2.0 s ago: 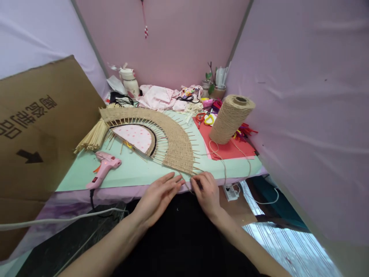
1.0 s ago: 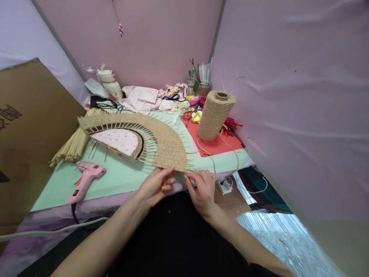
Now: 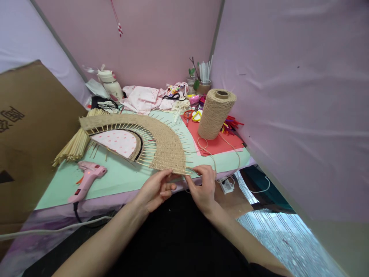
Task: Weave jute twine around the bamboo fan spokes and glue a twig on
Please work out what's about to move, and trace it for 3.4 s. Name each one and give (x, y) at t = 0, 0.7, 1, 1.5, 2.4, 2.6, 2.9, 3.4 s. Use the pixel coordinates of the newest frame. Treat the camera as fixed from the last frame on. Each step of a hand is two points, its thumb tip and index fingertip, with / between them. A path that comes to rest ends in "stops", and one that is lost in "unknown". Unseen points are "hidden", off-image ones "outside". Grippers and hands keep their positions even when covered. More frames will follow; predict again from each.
left hand: (173, 171)/(176, 171) (173, 172)/(176, 172) (173, 172)/(175, 174) (172, 172)/(173, 174) (171, 174)/(180, 177) (171, 175)/(180, 179) (170, 175)/(178, 178) (170, 176)/(175, 178)
right hand: (189, 173)/(192, 170) (191, 179)/(194, 178) (189, 179)/(190, 179) (188, 178)/(189, 175) (194, 181)/(194, 177) (196, 181)/(197, 177) (187, 174)/(185, 175) (182, 175)/(183, 178)

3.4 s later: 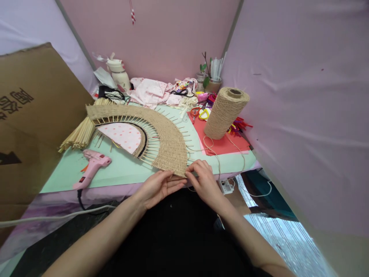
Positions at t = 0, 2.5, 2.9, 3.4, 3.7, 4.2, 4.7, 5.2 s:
pink hot glue gun: (95, 163) (215, 154) (216, 158) (222, 152) (218, 154) (232, 152) (212, 159) (230, 169)
left hand: (174, 172)/(180, 174) (185, 180)/(177, 179) (184, 171)/(182, 169) (186, 172)/(186, 166) (188, 183)/(187, 174) (195, 219)/(205, 223) (211, 182)/(212, 177) (170, 177)/(170, 170)
right hand: (186, 172)/(187, 175) (207, 177)/(210, 164) (210, 172)/(218, 161) (222, 168)/(225, 154) (219, 169)/(222, 161) (224, 167)/(231, 159) (211, 173)/(213, 164) (220, 173)/(213, 173)

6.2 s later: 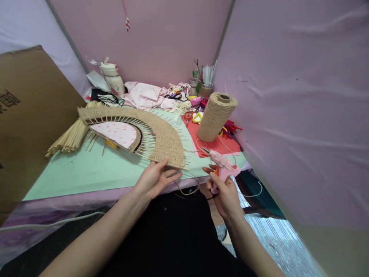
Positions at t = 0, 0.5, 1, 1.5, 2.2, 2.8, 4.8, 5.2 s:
woven jute and bamboo fan: (148, 122) (144, 121) (139, 121) (138, 121) (139, 122) (140, 122) (143, 122) (143, 122)
pink hot glue gun: (223, 167) (208, 173) (203, 173) (202, 174) (201, 174) (202, 174) (73, 163) (74, 163)
left hand: (170, 159)/(168, 153) (164, 162)/(160, 153) (163, 165)/(159, 158) (163, 166)/(159, 159) (162, 166)/(159, 158) (163, 165)/(159, 157) (85, 182)/(70, 171) (89, 175)/(67, 168)
right hand: (210, 172)/(209, 168) (207, 175)/(202, 187) (201, 177)/(202, 189) (199, 178)/(203, 191) stops

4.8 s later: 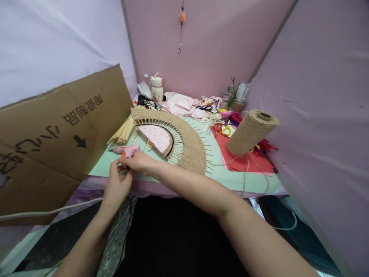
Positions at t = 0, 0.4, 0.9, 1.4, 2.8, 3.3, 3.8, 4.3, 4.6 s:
left hand: (134, 168)/(124, 157) (136, 164)/(121, 154) (194, 187)/(193, 181) (205, 173)/(199, 179) (206, 176)/(210, 177) (206, 175)/(209, 175) (207, 175)/(208, 176) (205, 175)/(206, 176) (205, 176)/(204, 177)

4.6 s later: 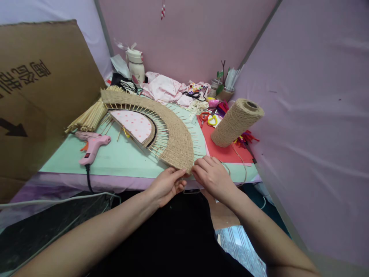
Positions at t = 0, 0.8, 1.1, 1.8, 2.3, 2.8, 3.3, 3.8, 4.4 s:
left hand: (186, 170)/(184, 171) (186, 169)/(185, 171) (186, 169)/(185, 171) (186, 169)/(184, 171) (186, 169)/(183, 172) (187, 168)/(185, 171) (188, 167)/(185, 171) (187, 172)/(186, 174) (143, 146)/(141, 129)
right hand: (193, 171)/(195, 173) (193, 180)/(191, 171) (197, 180)/(200, 166) (201, 171)/(200, 168) (194, 169)/(193, 165) (206, 157)/(208, 155) (200, 166)/(197, 165) (218, 164)/(213, 155) (204, 148)/(190, 141)

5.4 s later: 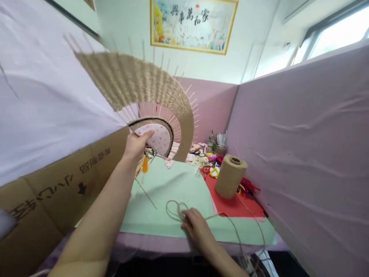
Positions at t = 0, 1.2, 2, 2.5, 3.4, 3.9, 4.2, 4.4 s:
woven jute and bamboo fan: (157, 96) (173, 126) (179, 133) (177, 133) (176, 133) (178, 136) stops
left hand: (155, 132)/(150, 129) (167, 147)/(168, 144) (172, 155)/(170, 154) (170, 153)/(169, 152) (171, 153)/(170, 153) (171, 151)/(171, 152) (173, 150)/(174, 151) (179, 156)/(176, 153)
right hand: (184, 224)/(181, 214) (201, 173)/(202, 168) (188, 154)/(190, 155) (186, 153)/(188, 153) (182, 155)/(186, 156) (183, 156)/(185, 155) (189, 162)/(190, 158) (200, 169)/(199, 167)

